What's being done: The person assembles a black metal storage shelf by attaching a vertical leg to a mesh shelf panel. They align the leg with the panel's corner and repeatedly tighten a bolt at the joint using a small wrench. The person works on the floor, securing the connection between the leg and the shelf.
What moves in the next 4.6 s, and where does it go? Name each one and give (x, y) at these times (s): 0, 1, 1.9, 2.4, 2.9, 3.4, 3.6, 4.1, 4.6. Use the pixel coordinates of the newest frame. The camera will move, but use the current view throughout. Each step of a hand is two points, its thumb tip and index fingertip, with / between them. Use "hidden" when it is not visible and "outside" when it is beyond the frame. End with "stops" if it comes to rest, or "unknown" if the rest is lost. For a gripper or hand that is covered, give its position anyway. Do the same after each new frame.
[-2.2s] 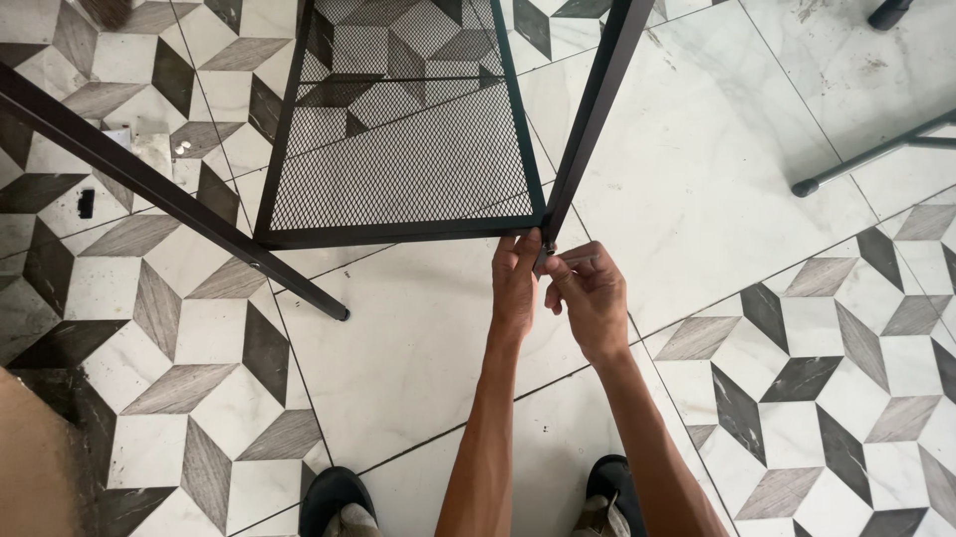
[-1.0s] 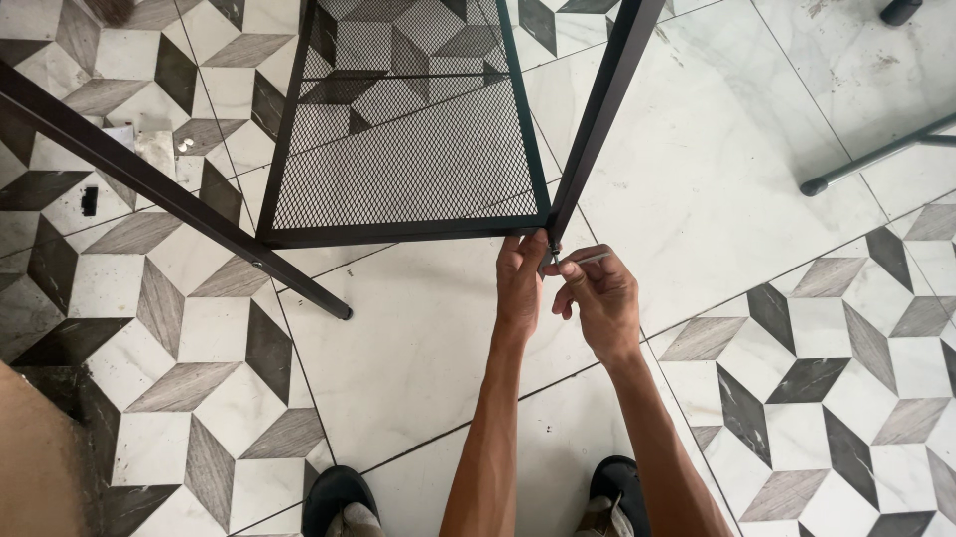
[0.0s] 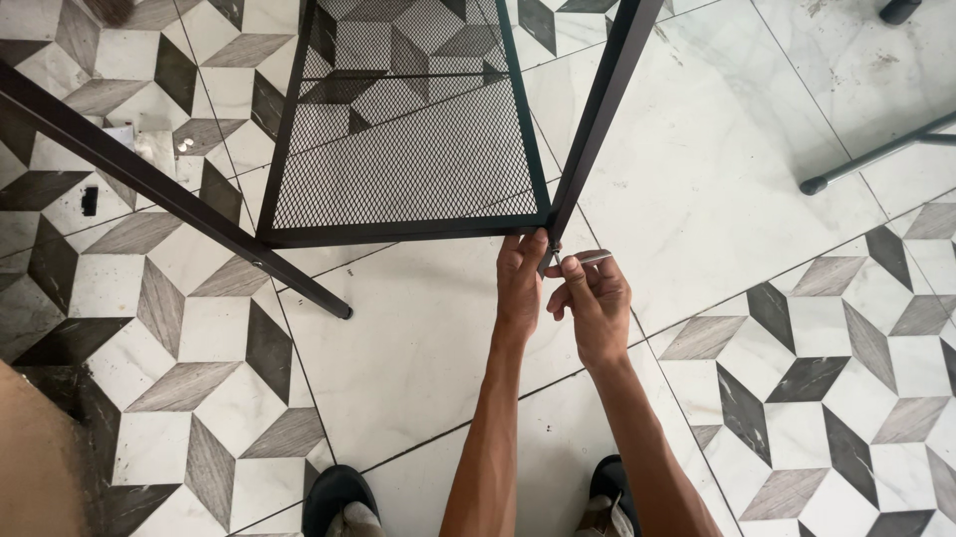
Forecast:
small silver hex key: (586, 261) (560, 263) (529, 272) (521, 274) hidden hidden hidden hidden (562, 262)
black metal shelf leg: (600, 112) (595, 114) (588, 113) (589, 113) (566, 106) (575, 103) (579, 104) (582, 107) (574, 101)
left hand: (544, 232)/(550, 227) (538, 233)/(549, 227) (493, 242)/(536, 216) (488, 246)/(537, 224) (478, 247)/(527, 218) (528, 234)/(540, 222) (531, 238)/(537, 218) (531, 238)/(537, 212) (529, 229)/(545, 232)
right hand: (572, 257)/(566, 264) (556, 265)/(575, 264) (562, 257)/(528, 261) (536, 283)/(528, 266) (530, 267)/(528, 259) (563, 251)/(559, 250) (568, 264)/(556, 242) (589, 250)/(573, 242) (581, 255)/(590, 252)

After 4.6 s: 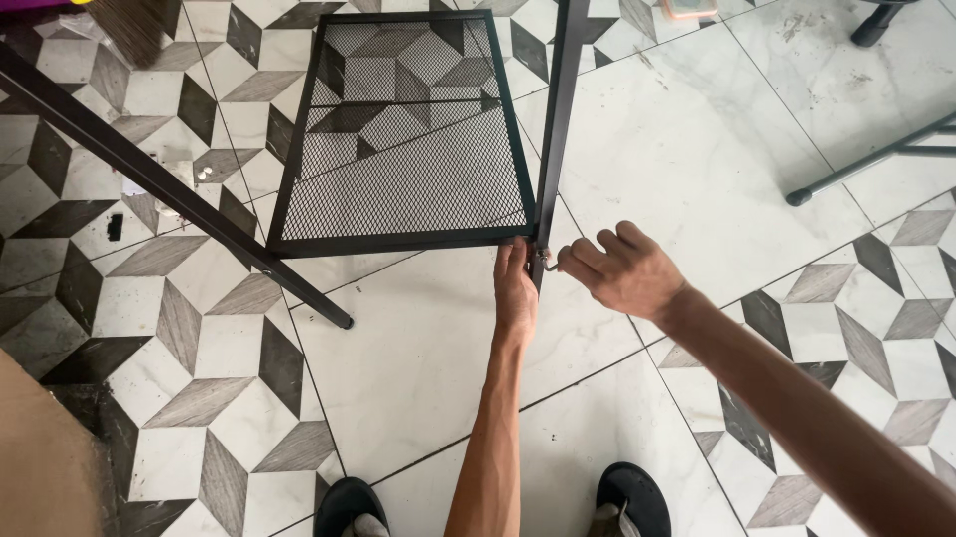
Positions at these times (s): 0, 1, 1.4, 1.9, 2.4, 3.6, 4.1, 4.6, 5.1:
small silver hex key: (553, 267) (546, 264) hidden hidden hidden (520, 276) stops
left hand: (521, 237)/(537, 241) (528, 239)/(539, 232) (528, 238)/(541, 232) (528, 239)/(545, 242) (533, 241)/(552, 256) (521, 236)/(542, 239) (521, 235)/(535, 256) (523, 236)/(534, 254) (521, 237)/(531, 234)
right hand: (570, 260)/(579, 257) (548, 271)/(558, 277) (540, 274)/(554, 291) (542, 269)/(555, 294) (544, 263)/(546, 295) (534, 259)/(515, 282) stops

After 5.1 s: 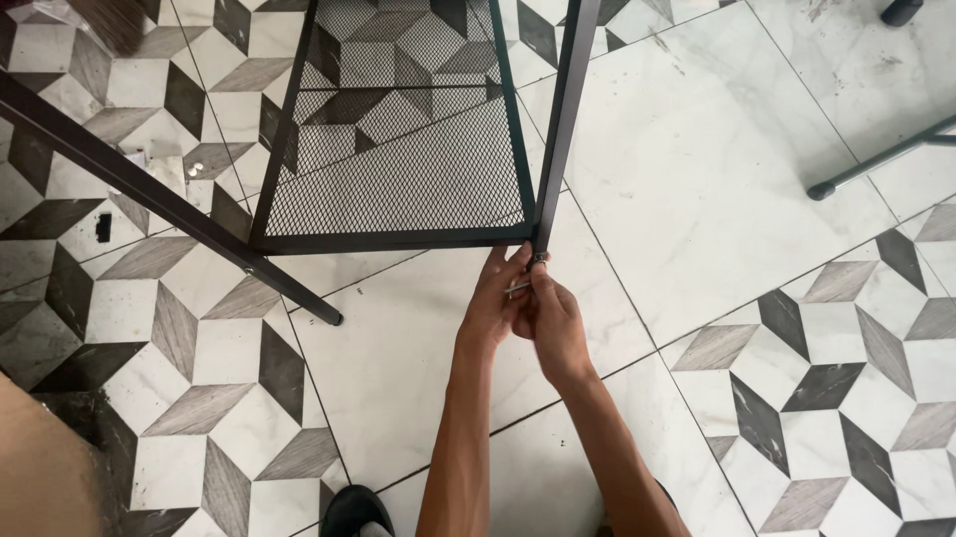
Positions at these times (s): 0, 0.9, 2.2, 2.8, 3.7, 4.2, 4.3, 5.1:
small silver hex key: (518, 288) (518, 291) (511, 282) (563, 191) (495, 249) (491, 249) (493, 263) (507, 384)
black metal shelf leg: (562, 122) (563, 124) (549, 121) (551, 119) (611, 172) (543, 168) (539, 171) (540, 213)
small metal bolt: (541, 258) (543, 260) (538, 264) hidden hidden hidden hidden (505, 337)
left hand: (526, 244)/(536, 239) (505, 244)/(535, 248) (507, 241)/(546, 257) (538, 257)/(535, 240) (502, 316)/(506, 307) (491, 313)/(503, 305) (488, 317)/(502, 302) (486, 342)/(490, 340)
right hand: (545, 266)/(515, 293) (539, 264)/(532, 308) (530, 270)/(518, 297) (584, 190)/(556, 202) (510, 238)/(493, 263) (514, 242)/(492, 262) (539, 251)/(514, 264) (516, 365)/(524, 390)

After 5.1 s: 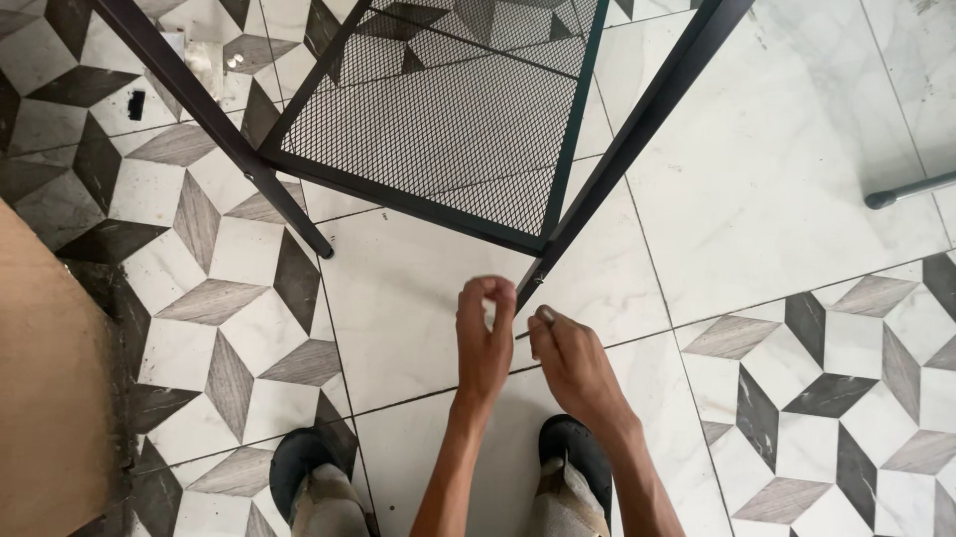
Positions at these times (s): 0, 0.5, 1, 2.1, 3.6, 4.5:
small silver hex key: (524, 334) (533, 330) (541, 326) (542, 306) (556, 315) (549, 308)
left hand: (511, 289)/(514, 287) (539, 324)/(534, 316) (532, 315)/(519, 301) (532, 302)/(531, 298) (539, 303)/(539, 303) (543, 293)/(541, 294)
right hand: (538, 317)/(540, 343) (529, 334)/(533, 341) (535, 336)/(547, 321) (551, 318)/(555, 308) (578, 264)/(540, 276) (578, 249)/(546, 253)

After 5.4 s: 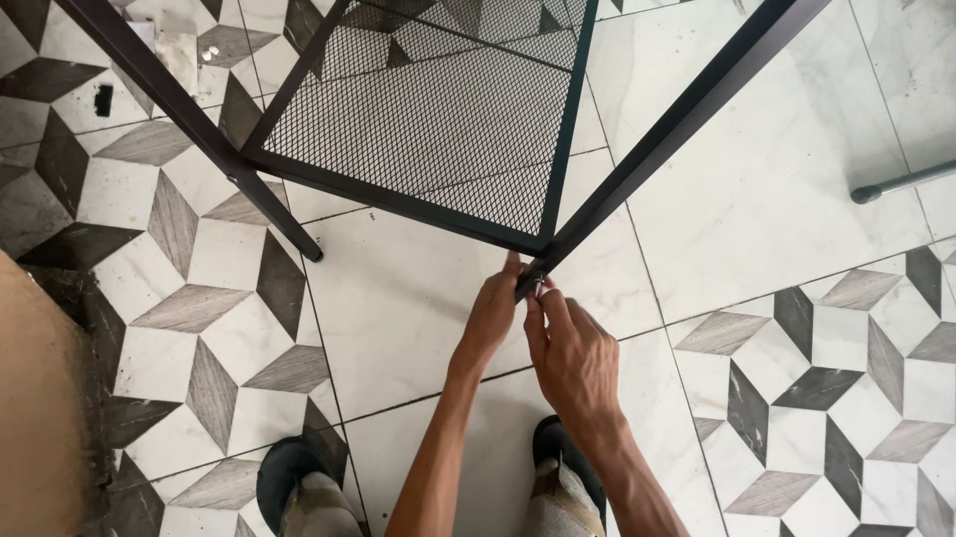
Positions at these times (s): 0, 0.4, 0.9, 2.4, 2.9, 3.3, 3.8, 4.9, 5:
small silver hex key: (539, 289) hidden hidden (540, 285) hidden hidden hidden (547, 309) (558, 298)
black metal shelf leg: (665, 140) (651, 137) (580, 120) (618, 138) (618, 131) (598, 123) (576, 118) (628, 123) (626, 121)
small metal bolt: (539, 279) (540, 280) (527, 279) (540, 276) (539, 278) (536, 272) (527, 264) (550, 271) (550, 271)
left hand: (513, 257)/(540, 285) (522, 265)/(532, 298) (514, 263)/(528, 299) (527, 266)/(550, 283) (524, 265)/(549, 280) (520, 263)/(546, 281) (516, 263)/(540, 277) (553, 231)/(559, 219) (548, 229)/(566, 234)
right hand: (532, 303)/(545, 310) (531, 299)/(545, 321) (517, 291)/(522, 293) (543, 297)/(556, 316) (530, 284)/(539, 304) (523, 276)/(529, 319) (520, 269)/(520, 316) (573, 298)/(552, 317) (584, 298)/(566, 309)

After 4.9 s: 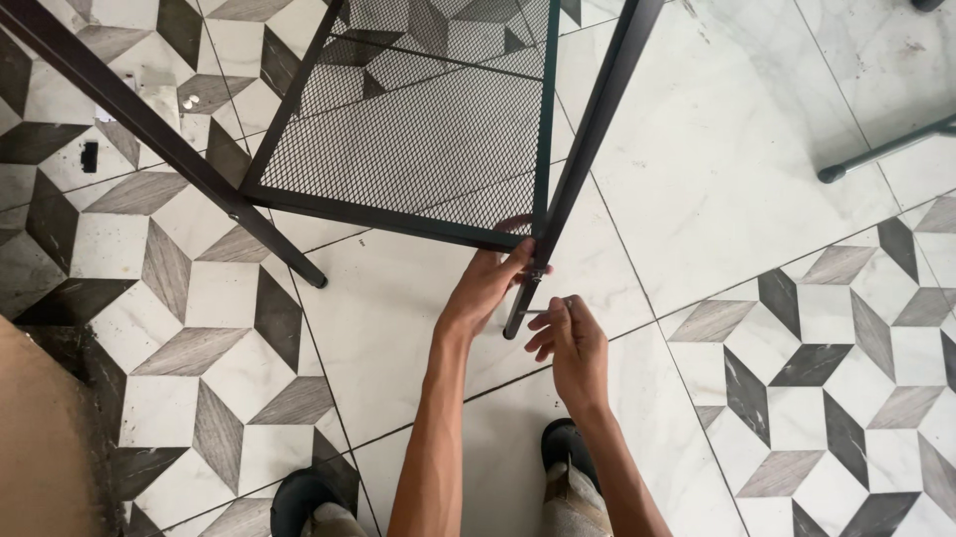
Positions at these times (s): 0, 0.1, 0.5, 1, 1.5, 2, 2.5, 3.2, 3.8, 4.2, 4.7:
small silver hex key: (536, 312) (546, 300) (564, 293) (570, 301) (561, 289) (540, 299) (555, 312) (555, 288) (565, 285) (569, 279) (570, 276)
black metal shelf leg: (590, 131) (588, 130) (573, 134) (591, 125) (592, 112) (593, 109) (601, 111) (589, 118) (563, 113) (606, 123) (609, 121)
small metal bolt: (535, 274) (535, 274) (544, 281) (547, 276) (547, 277) (554, 278) (554, 278) (547, 278) (568, 272) stops
left hand: (534, 236)/(540, 225) (529, 236)/(547, 239) (536, 243)/(553, 260) (541, 244)/(552, 262) (538, 242)/(563, 265) (538, 263)/(545, 255) (555, 305)/(566, 321) (584, 106)/(593, 184) (556, 91)/(575, 161) (599, 102)/(606, 179) (602, 100)/(609, 175)
right hand: (559, 299)/(542, 319) (569, 297)/(554, 310) (578, 297)/(578, 302) (592, 295)/(577, 312) (571, 302)/(574, 307) (548, 306)/(559, 330) (565, 302)/(554, 314) (559, 295)/(545, 293) (570, 288)/(570, 280) stops

